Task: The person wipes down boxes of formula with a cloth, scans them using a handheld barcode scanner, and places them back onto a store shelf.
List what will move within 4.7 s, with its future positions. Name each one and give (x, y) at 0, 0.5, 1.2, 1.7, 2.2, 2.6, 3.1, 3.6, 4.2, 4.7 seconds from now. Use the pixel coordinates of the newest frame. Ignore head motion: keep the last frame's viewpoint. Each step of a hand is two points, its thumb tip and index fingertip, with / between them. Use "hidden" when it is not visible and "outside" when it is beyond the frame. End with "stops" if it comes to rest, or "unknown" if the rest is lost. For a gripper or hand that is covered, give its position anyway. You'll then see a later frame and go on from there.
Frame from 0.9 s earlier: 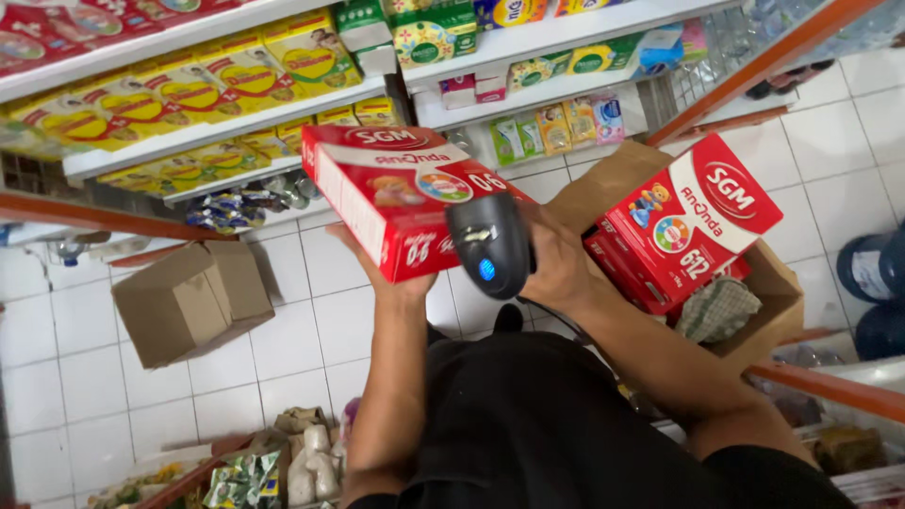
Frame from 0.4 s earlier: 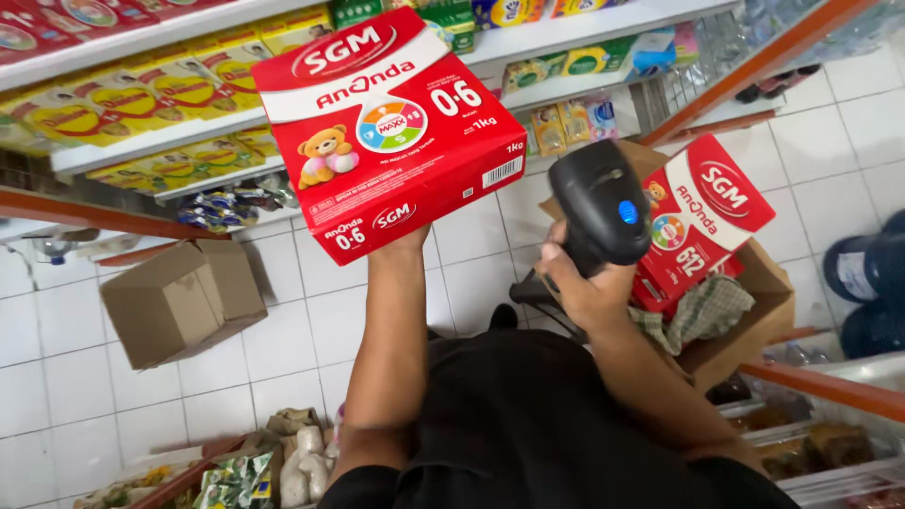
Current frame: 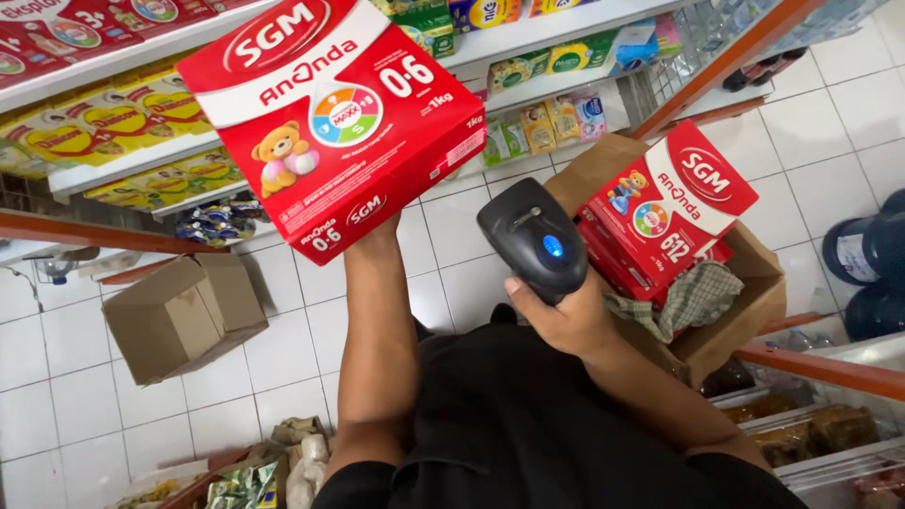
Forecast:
red SGM Ananda 0-6 1kg formula box: (334, 113) (323, 125) (340, 126) (335, 123) (331, 128) (296, 169) (332, 193) (382, 185) (346, 222) (207, 200)
black handheld barcode scanner: (534, 243) (536, 248) (549, 241) (530, 256) (537, 259) (649, 178) (689, 196) (671, 219) stops
left hand: (275, 149)/(342, 91) (275, 149)/(337, 92) (299, 146)/(354, 100) (305, 141)/(357, 98) (309, 142)/(357, 103) (280, 187)/(321, 143) (311, 210)/(349, 177) (366, 214)/(404, 195) (267, 252)/(305, 227) (167, 243)/(163, 206)
right hand: (511, 285)/(520, 259) (515, 288)/(522, 262) (523, 284)/(531, 261) (510, 297)/(515, 283) (516, 302)/(526, 275) (626, 211)/(642, 204) (667, 214)/(687, 210) (650, 227)/(652, 212) (410, 291)/(438, 237) (289, 250)/(321, 175)

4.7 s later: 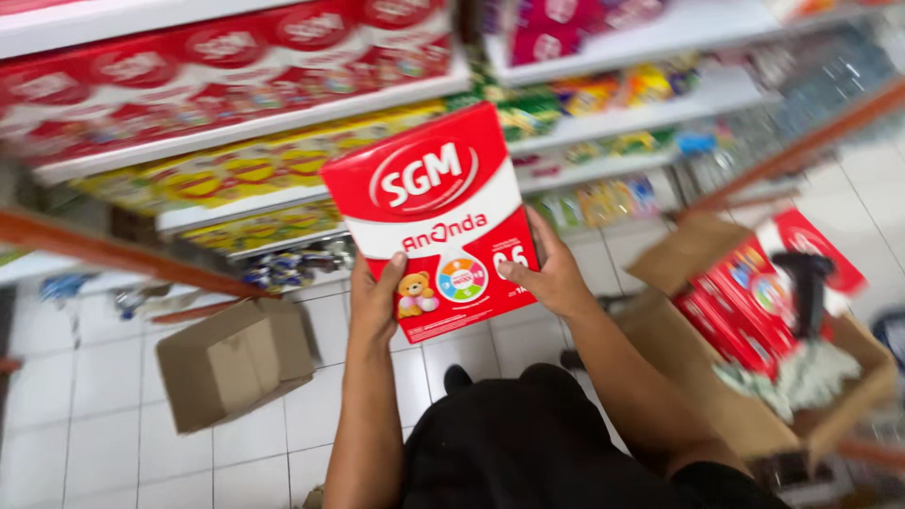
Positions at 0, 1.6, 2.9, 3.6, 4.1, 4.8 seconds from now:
red SGM Ananda 0-6 1kg formula box: (436, 222) outside outside outside outside outside
left hand: (401, 254)/(391, 228) outside outside outside outside outside
right hand: (503, 264)/(522, 209) outside outside outside outside outside

